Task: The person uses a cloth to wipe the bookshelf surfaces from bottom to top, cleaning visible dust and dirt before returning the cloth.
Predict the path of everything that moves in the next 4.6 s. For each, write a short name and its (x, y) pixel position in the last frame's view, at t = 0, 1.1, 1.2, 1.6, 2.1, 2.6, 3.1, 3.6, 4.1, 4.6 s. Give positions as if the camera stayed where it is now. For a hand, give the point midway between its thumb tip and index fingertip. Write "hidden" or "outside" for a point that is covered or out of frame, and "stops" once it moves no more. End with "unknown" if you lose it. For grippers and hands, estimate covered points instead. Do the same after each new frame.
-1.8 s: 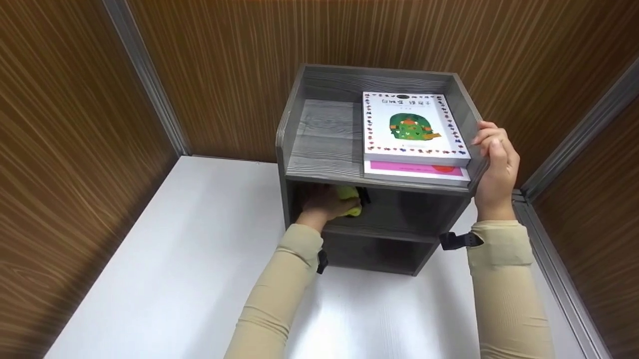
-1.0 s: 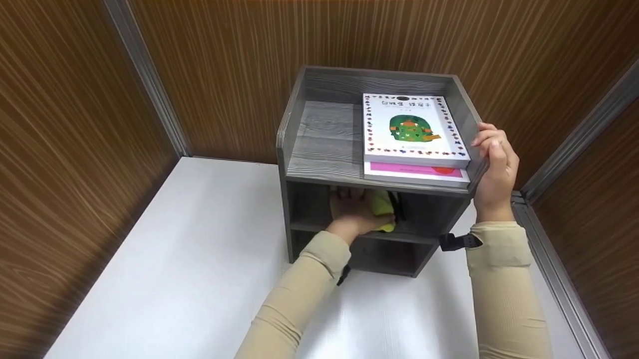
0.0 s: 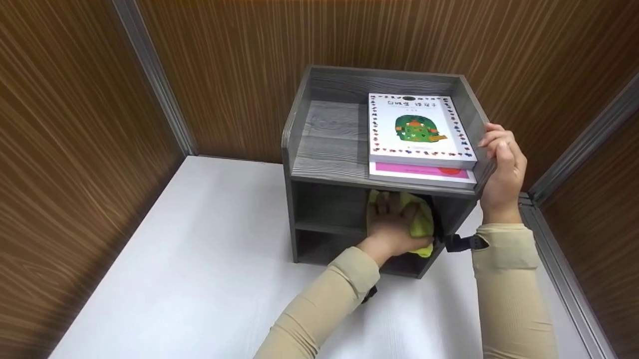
yellow-green cleaning cloth with black edging: (407, 218) (362, 215) (356, 215) (345, 214) (339, 215) (335, 216) stops
left hand: (429, 217) (380, 213) (374, 212) (363, 210) (355, 211) (350, 212) (348, 215) (349, 210) stops

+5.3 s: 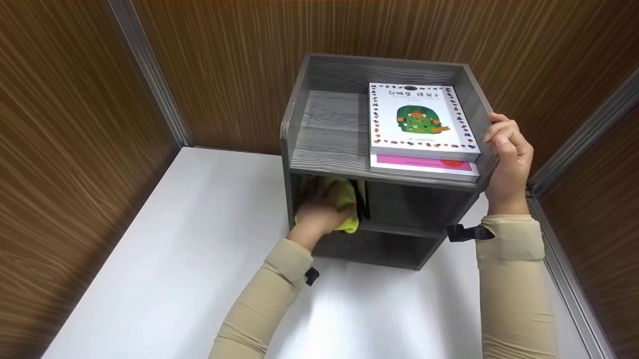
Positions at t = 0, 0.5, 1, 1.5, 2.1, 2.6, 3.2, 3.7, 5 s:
yellow-green cleaning cloth with black edging: (334, 203) (342, 202) (354, 204) (374, 207) (398, 210) (404, 212) (401, 211) (398, 211) (340, 202)
left hand: (351, 190) (361, 189) (377, 193) unknown

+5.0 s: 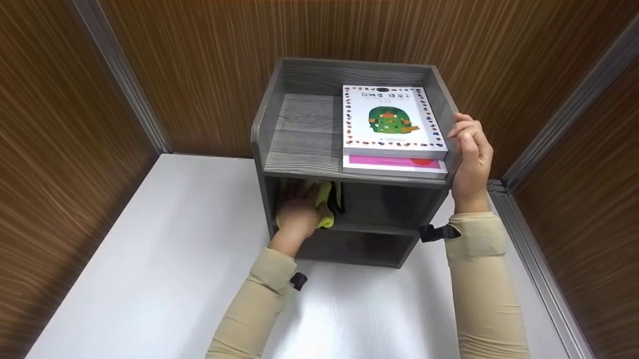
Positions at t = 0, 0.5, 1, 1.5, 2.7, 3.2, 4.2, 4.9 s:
yellow-green cleaning cloth with black edging: (318, 203) (337, 205) (404, 207) (424, 207) hidden (408, 220) (418, 207) (418, 208)
left hand: (327, 191) (350, 193) (406, 183) (428, 181) unknown

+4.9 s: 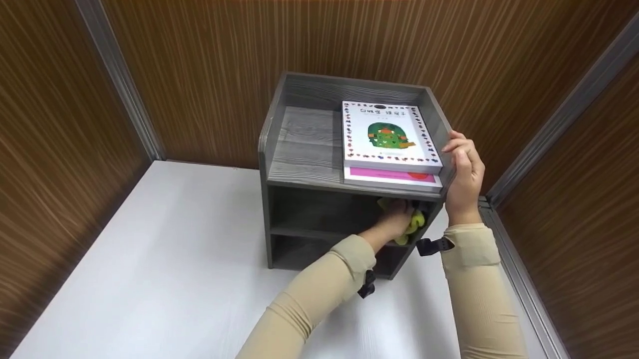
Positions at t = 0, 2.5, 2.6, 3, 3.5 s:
yellow-green cleaning cloth with black edging: (411, 220) (414, 218) (410, 218) (407, 224) (404, 237)
left hand: (420, 197) (424, 201) (419, 198) (412, 210) (410, 224)

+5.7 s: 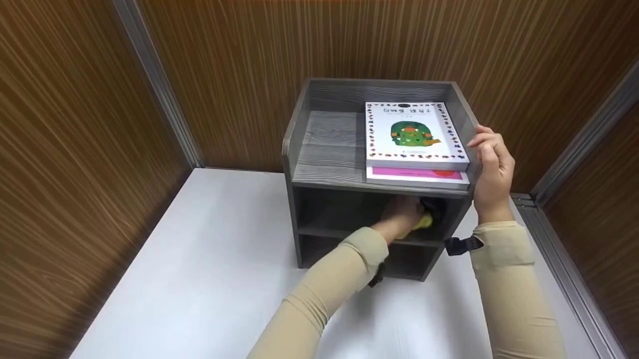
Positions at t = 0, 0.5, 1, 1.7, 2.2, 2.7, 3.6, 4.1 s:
yellow-green cleaning cloth with black edging: (425, 216) (432, 215) (441, 214) (449, 221) hidden hidden (433, 232) (433, 231)

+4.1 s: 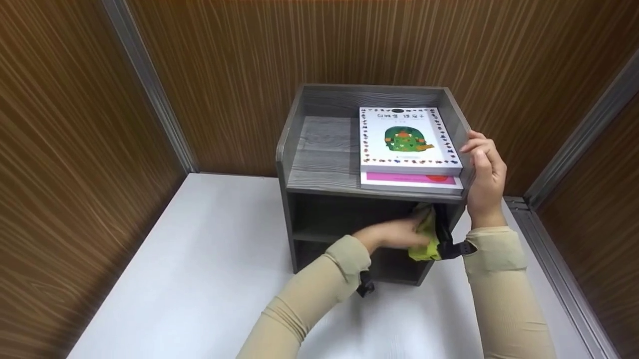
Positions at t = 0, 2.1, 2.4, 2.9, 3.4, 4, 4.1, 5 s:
yellow-green cleaning cloth with black edging: (427, 235) (431, 225) (430, 226) (425, 226) (422, 222) (427, 222) (428, 221) (423, 225)
left hand: (437, 217) (434, 221) (439, 220) (424, 245) (431, 240) (437, 235) (438, 235) (433, 247)

